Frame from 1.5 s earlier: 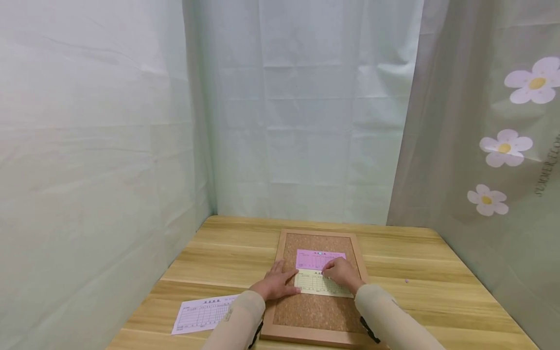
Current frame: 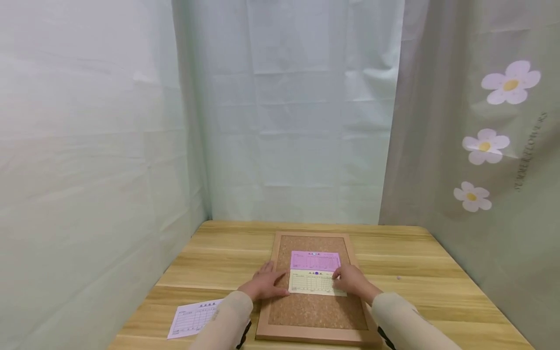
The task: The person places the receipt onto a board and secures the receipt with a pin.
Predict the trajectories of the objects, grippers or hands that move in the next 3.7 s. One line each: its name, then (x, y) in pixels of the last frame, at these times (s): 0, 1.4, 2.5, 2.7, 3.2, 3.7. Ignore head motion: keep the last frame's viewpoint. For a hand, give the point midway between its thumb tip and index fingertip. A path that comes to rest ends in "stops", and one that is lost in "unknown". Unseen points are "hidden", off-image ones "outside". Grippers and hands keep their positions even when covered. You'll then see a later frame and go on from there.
left hand: (278, 283) (241, 264) (196, 279) (189, 284) (181, 294) (175, 304)
right hand: (326, 284) (341, 284) unknown

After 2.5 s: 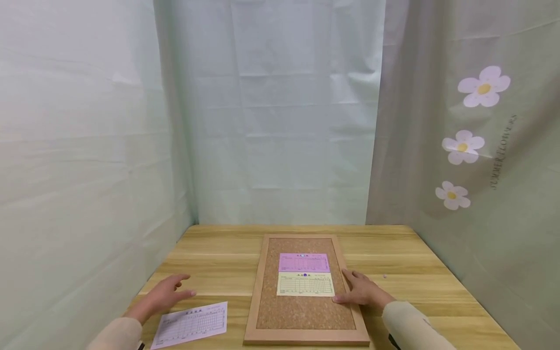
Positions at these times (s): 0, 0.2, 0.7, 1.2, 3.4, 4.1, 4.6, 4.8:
white paper receipt: (192, 325) (192, 325) (192, 325) (192, 325) hidden (205, 297) (217, 274) (224, 271)
left hand: (183, 285) (176, 291) (167, 301) (160, 311) unknown

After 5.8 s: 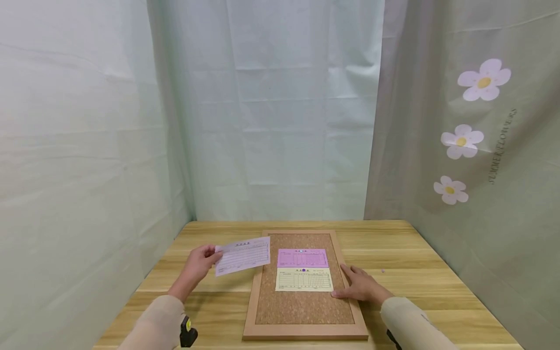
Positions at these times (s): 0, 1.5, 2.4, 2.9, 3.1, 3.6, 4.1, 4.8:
white paper receipt: (242, 256) (277, 271) (298, 290) (302, 300) (304, 301) (304, 303) (305, 306) (305, 308)
left hand: (210, 255) (245, 267) (266, 283) (269, 294) (271, 295) (271, 297) (269, 294) (264, 290)

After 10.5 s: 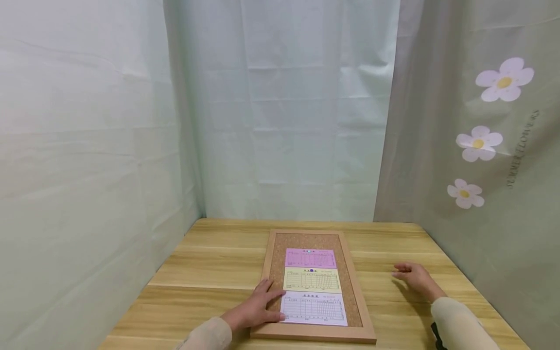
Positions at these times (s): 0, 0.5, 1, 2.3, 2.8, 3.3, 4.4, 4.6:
light purple push pin: (393, 276) (393, 276) (391, 277) (391, 275) (392, 272) (388, 264) (362, 262) (356, 265)
right hand: (386, 270) (385, 273) (384, 274) (384, 275) (385, 273) (380, 265) (352, 263) (346, 267)

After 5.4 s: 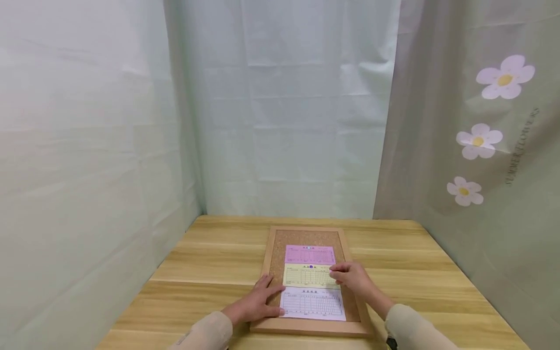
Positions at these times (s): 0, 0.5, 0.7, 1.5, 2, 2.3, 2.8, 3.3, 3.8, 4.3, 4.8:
light purple push pin: (330, 271) (316, 280) (313, 281) (311, 287) (309, 291) stops
right hand: (321, 275) (306, 282) (304, 283) (301, 290) (300, 293) stops

